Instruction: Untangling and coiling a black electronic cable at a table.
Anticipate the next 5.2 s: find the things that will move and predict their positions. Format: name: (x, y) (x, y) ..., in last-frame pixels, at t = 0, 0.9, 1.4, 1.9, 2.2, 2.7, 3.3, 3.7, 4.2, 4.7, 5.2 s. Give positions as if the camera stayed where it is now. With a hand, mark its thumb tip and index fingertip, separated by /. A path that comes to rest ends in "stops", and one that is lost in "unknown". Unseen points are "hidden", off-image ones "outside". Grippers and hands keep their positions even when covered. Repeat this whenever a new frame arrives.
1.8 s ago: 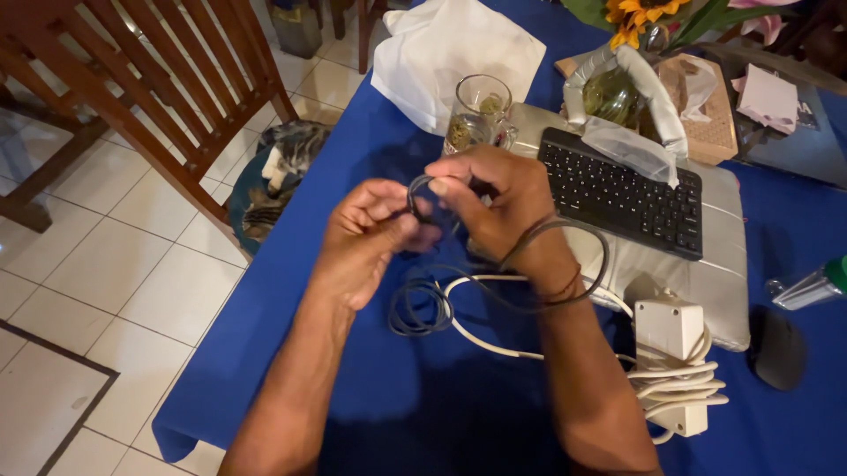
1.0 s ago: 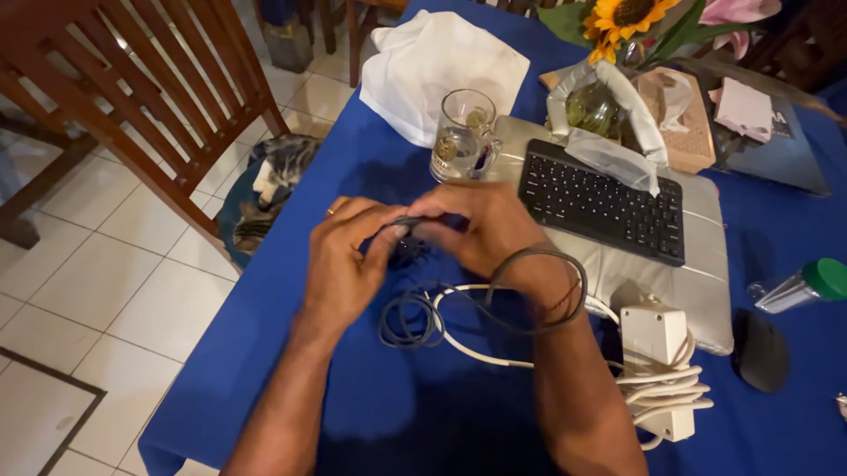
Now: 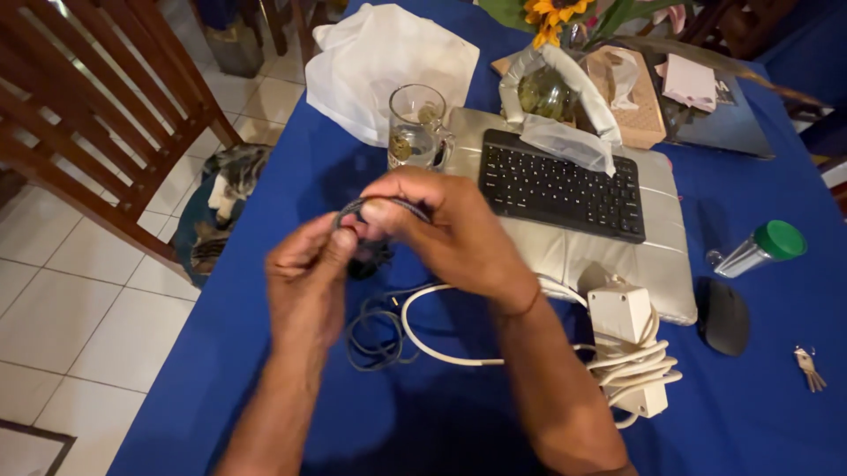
dark grey braided cable: (364, 214) (355, 211) (338, 205) (363, 237) (353, 218) (352, 210) (351, 215) (368, 207) (331, 209) (353, 235) (331, 208)
left hand: (350, 232)/(348, 213) (340, 226)/(340, 217) (332, 227)/(330, 216) (369, 240)/(365, 223) (351, 225)/(352, 214) (351, 220)/(334, 189) (346, 223)/(339, 199) (354, 227)/(347, 209) (312, 214)/(301, 200) (358, 231)/(348, 203) (312, 209)/(301, 195)
right hand: (366, 219)/(360, 214) (365, 186)/(357, 178) (357, 185)/(351, 171) (365, 223)/(361, 216) (357, 202)/(352, 182) (367, 202)/(361, 184) (361, 205)/(354, 192) (363, 188)/(358, 175) (341, 205)/(335, 185) (358, 224)/(352, 217) (341, 210)/(349, 190)

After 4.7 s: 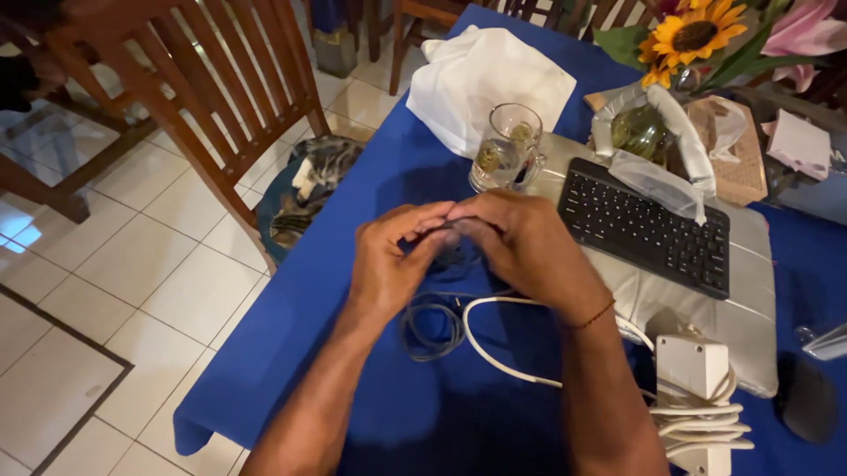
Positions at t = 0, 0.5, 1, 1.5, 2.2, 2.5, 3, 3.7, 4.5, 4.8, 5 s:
dark grey braided cable: (447, 235) (428, 207) (454, 224) (424, 204) (444, 226) (438, 222) (404, 216) (420, 207) (464, 238) (448, 207) (430, 189)
left hand: (449, 233)/(446, 206) (409, 205)/(400, 190) (451, 230)/(452, 208) (394, 203)/(392, 190) (430, 213)/(430, 196) (420, 210)/(416, 193) (382, 200)/(371, 187) (410, 203)/(397, 180) (458, 248)/(463, 227) (440, 225)/(439, 207) (425, 210)/(420, 197)
right hand: (459, 226)/(454, 219) (440, 210)/(450, 193) (463, 223)/(461, 212) (427, 219)/(436, 176) (451, 222)/(438, 180) (463, 203)/(458, 191) (408, 221)/(415, 201) (433, 221)/(441, 213) (469, 224)/(462, 207) (459, 221)/(465, 186) (453, 206)/(456, 181)

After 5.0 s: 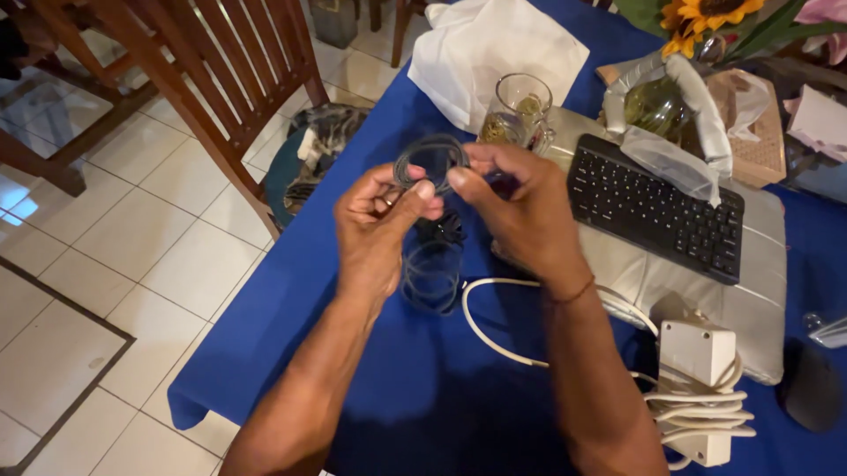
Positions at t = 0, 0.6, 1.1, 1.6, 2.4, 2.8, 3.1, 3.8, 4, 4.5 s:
dark grey braided cable: (431, 165) (445, 198) (425, 173) (431, 170) (402, 175) (429, 181) (450, 187) (441, 172) (450, 179) (440, 194)
left hand: (426, 188)/(421, 174) (443, 211)/(440, 182) (408, 182)/(410, 165) (422, 190)/(424, 174) (395, 167)/(389, 150) (419, 182)/(413, 162) (437, 191)/(415, 143) (417, 184)/(411, 167) (441, 194)/(428, 160) (434, 200)/(435, 182)
right hand: (455, 184)/(459, 157) (467, 188)/(466, 175) (453, 185)/(461, 141) (452, 172)/(454, 158) (423, 202)/(425, 179) (437, 184)/(442, 158) (459, 184)/(454, 160) (447, 176)/(444, 162) (467, 169)/(463, 147) (449, 185)/(452, 163)

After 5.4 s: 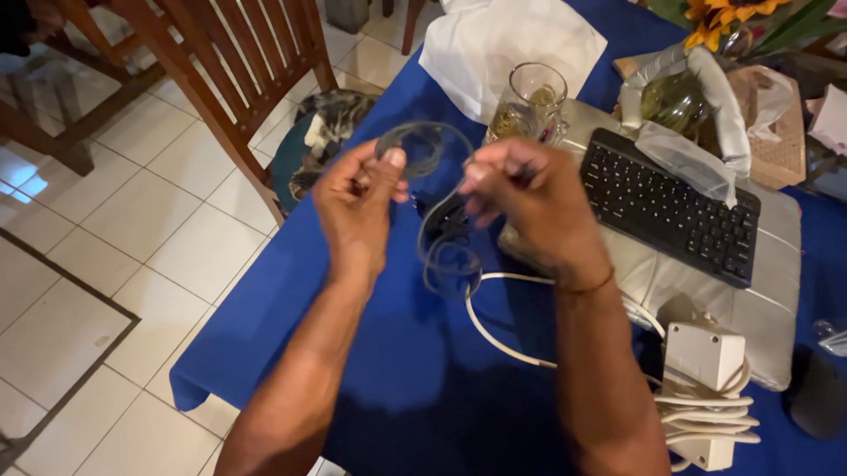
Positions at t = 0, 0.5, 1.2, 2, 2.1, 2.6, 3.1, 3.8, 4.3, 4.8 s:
dark grey braided cable: (421, 156) (444, 181) (456, 207) (427, 199) (422, 202) (353, 150) (350, 135) (393, 157) (366, 154) (391, 162)
left hand: (398, 156)/(390, 144) (431, 181)/(435, 165) (449, 200)/(458, 202) (402, 178)/(416, 181) (403, 188)/(414, 185) (330, 128)/(350, 138) (325, 122)/(344, 135) (362, 135)/(381, 148) (331, 124)/(351, 140) (357, 133)/(373, 148)
right hand: (477, 169)/(472, 169) (452, 182)/(477, 138) (448, 211)/(450, 198) (497, 165)/(508, 153) (507, 161)/(523, 145) (562, 147)/(558, 146) (518, 195)/(519, 177) (443, 185)/(432, 192) (542, 137)/(533, 144) (492, 203)/(495, 178)

